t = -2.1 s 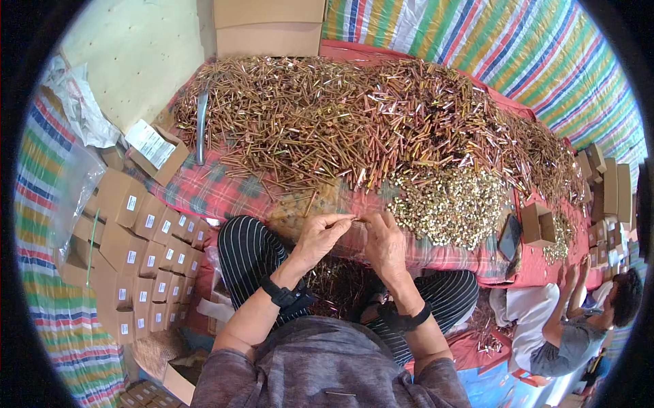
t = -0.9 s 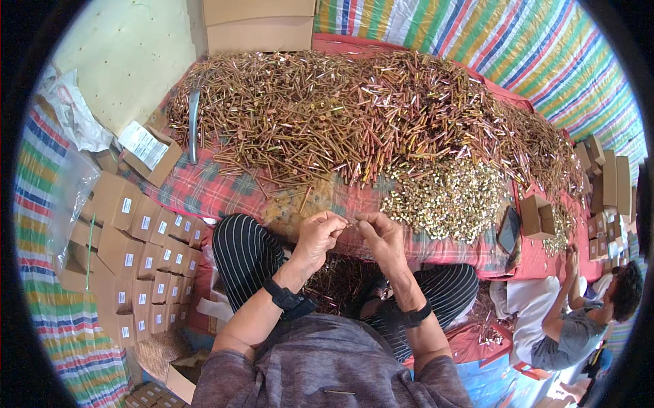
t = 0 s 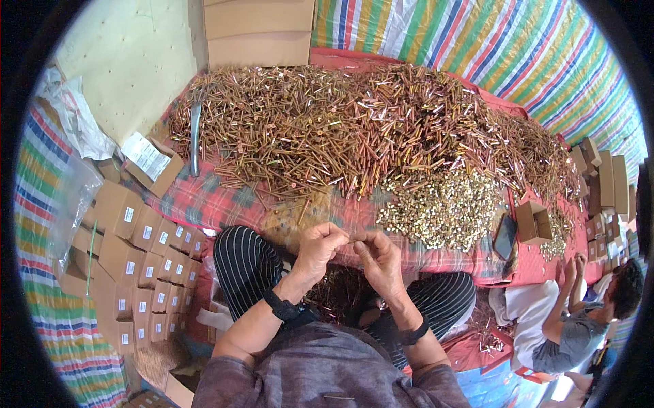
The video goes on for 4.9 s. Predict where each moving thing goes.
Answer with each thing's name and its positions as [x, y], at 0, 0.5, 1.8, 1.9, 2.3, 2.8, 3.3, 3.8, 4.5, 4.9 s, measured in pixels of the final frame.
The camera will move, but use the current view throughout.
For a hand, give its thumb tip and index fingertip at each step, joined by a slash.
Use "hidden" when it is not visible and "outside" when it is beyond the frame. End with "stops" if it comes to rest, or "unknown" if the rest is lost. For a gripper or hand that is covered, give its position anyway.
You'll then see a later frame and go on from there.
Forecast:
brass-colored bolt: hidden hidden [327, 221] [327, 218] [332, 220] [337, 230] [333, 223] [348, 230] [350, 239] [349, 242]
copper-colored sleeve: hidden hidden [357, 221] [356, 226] [356, 234] [347, 235] hidden hidden hidden hidden
small gold nut: hidden hidden hidden hidden hidden hidden hidden [358, 228] [354, 239] [353, 242]
left hand: [345, 236]/[344, 239] [349, 243]/[348, 245] [325, 219]/[322, 218] [326, 217]/[323, 215] [334, 221]/[327, 217] [342, 235]/[345, 231] [331, 228]/[334, 225] [341, 231]/[342, 230] [348, 240]/[348, 238] [347, 244]/[348, 241]
right hand: [357, 244]/[357, 239] [357, 240]/[358, 245] [363, 226]/[362, 218] [365, 232]/[361, 223] [366, 242]/[361, 232] [357, 242]/[353, 230] [385, 216]/[384, 209] [363, 226]/[363, 222] [358, 236]/[366, 242] [359, 235]/[361, 246]

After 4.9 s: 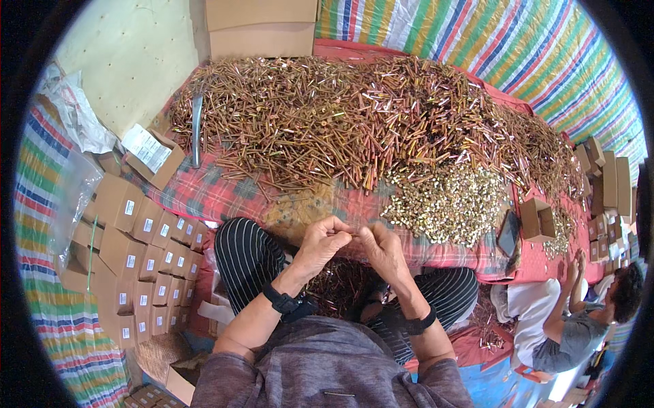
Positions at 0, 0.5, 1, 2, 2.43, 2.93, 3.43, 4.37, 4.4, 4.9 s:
brass-colored bolt: [354, 235] [363, 270] hidden hidden hidden hidden hidden hidden hidden hidden
brass-colored bolt: hidden hidden hidden [341, 211] [347, 215] [354, 217] [362, 221] [348, 222] stops
left hand: [351, 236]/[352, 234] [351, 255]/[356, 246] [294, 203]/[294, 197] [339, 213]/[344, 214] [343, 219]/[349, 215] [350, 222]/[356, 217] [351, 227]/[357, 222] [342, 225]/[347, 223] stops
right hand: [363, 228]/[365, 239] [368, 220]/[371, 237] [368, 183]/[379, 179] [371, 223]/[370, 217] [370, 225]/[367, 217] [368, 227]/[374, 216] [376, 217]/[385, 208] [375, 209]/[375, 209] [374, 210]/[374, 209] [366, 219]/[363, 218]

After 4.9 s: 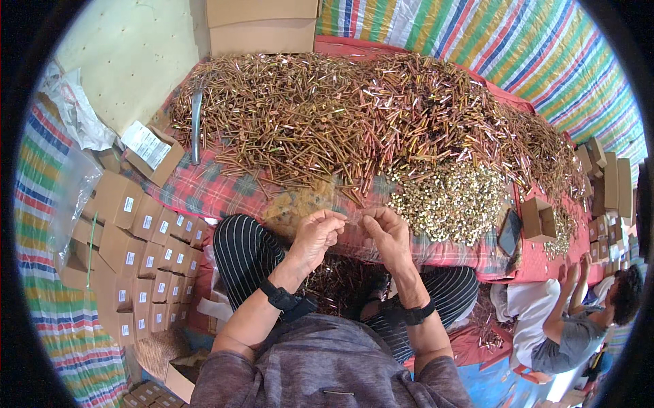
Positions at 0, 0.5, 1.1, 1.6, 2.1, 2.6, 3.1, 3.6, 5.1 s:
brass-colored bolt: hidden hidden hidden hidden [322, 194] [358, 218] [364, 220] hidden [352, 224]
copper-colored sleeve: hidden hidden hidden [354, 199] [354, 197] [375, 208] [380, 215] hidden hidden
left hand: [341, 223]/[344, 219] [346, 227]/[348, 228] [352, 244]/[353, 244] [301, 192]/[299, 189] [323, 197]/[326, 194] [351, 225]/[358, 216] [354, 229]/[360, 220] [353, 226]/[358, 221] [345, 225]/[346, 225]
right hand: [367, 217]/[363, 216] [359, 230]/[358, 229] [359, 225]/[359, 237] [363, 207]/[363, 200] [361, 214]/[360, 203] [372, 215]/[381, 198] [374, 218]/[386, 206] [358, 230]/[360, 222] [360, 225]/[359, 220]

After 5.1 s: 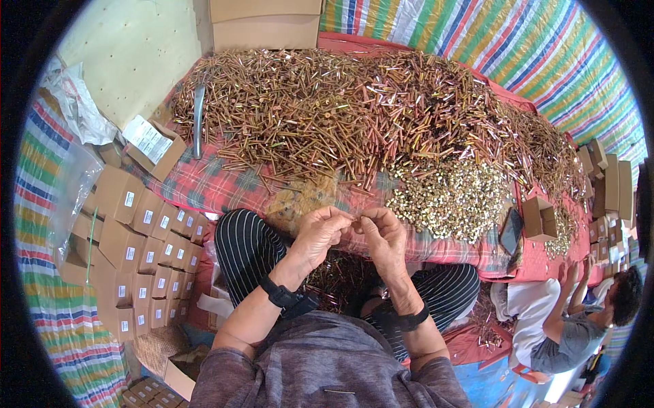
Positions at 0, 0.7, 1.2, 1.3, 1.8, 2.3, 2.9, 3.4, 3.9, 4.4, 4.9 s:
brass-colored bolt: hidden hidden hidden hidden hidden [308, 186] [329, 199] [343, 219] [349, 212] [349, 217] [355, 221]
copper-colored sleeve: hidden hidden hidden hidden [363, 193] [358, 206] [353, 217] [355, 224] hidden hidden hidden
left hand: [348, 220]/[348, 221] [350, 226]/[349, 225] [354, 229]/[352, 229] [353, 228]/[352, 227] [290, 198]/[294, 187] [309, 192]/[306, 188] [331, 196]/[330, 194] [344, 213]/[346, 212] [340, 216]/[345, 214] [345, 216]/[346, 215] [349, 222]/[352, 220]
right hand: [363, 220]/[362, 216] [360, 226]/[361, 229] [361, 221]/[363, 231] [361, 220]/[361, 232] [374, 200]/[375, 195] [366, 216]/[369, 209] [369, 232]/[365, 222] [362, 232]/[360, 223] [386, 213]/[385, 209] [365, 217]/[360, 213] [361, 224]/[363, 222]

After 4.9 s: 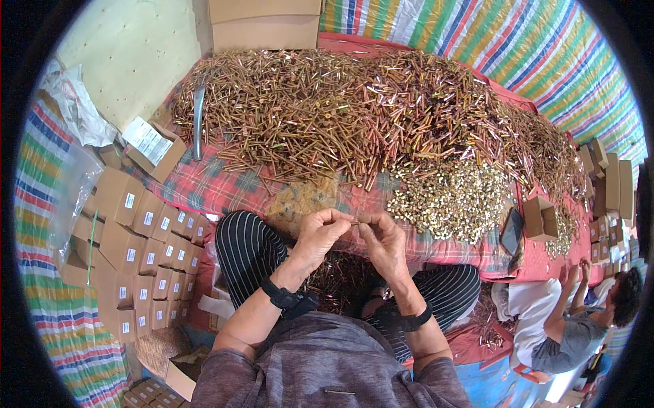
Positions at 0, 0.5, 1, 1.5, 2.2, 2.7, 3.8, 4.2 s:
brass-colored bolt: hidden hidden hidden [303, 192] [326, 198] [332, 202] [351, 195] [356, 192]
copper-colored sleeve: hidden hidden hidden [351, 187] [359, 205] [356, 225] [368, 224] hidden
left hand: [349, 223]/[352, 221] [351, 224]/[353, 224] [291, 193]/[283, 179] [296, 195]/[290, 186] [325, 200]/[321, 203] [339, 205]/[337, 204] [362, 219]/[367, 219] [347, 191]/[353, 190]
right hand: [361, 225]/[363, 223] [361, 220]/[363, 222] [363, 188]/[372, 184] [362, 192]/[364, 188] [362, 218]/[365, 210] [359, 238]/[361, 229] [377, 231]/[377, 222] [368, 204]/[367, 197]

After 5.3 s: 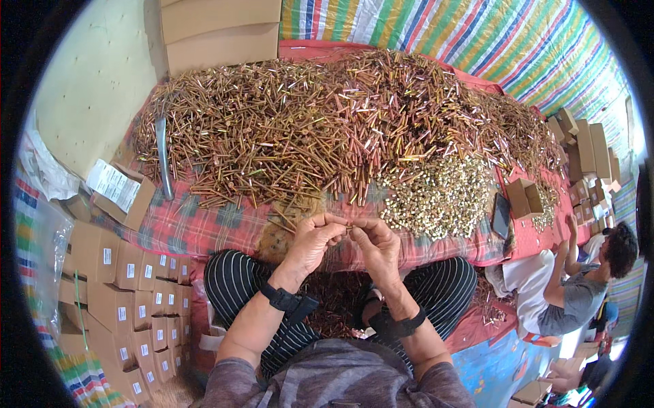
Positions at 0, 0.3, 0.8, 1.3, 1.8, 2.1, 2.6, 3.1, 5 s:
brass-colored bolt: hidden hidden hidden hidden hidden [321, 215] [338, 219] stops
copper-colored sleeve: hidden hidden hidden hidden [356, 197] [357, 203] [350, 222] [350, 228] hidden
left hand: [342, 227]/[345, 224] [342, 231]/[345, 228] [349, 249]/[352, 243] [295, 227]/[299, 224] [325, 225]/[323, 220] [322, 225]/[319, 213] [336, 223]/[342, 218] [338, 231]/[345, 225] [331, 223]/[335, 223]
right hand: [355, 229]/[356, 223] [354, 230]/[355, 233] [356, 236]/[360, 244] [363, 229]/[371, 235] [357, 200]/[367, 196] [364, 209]/[367, 204] [368, 232]/[365, 221] [367, 229]/[365, 222] [371, 221]/[373, 215]

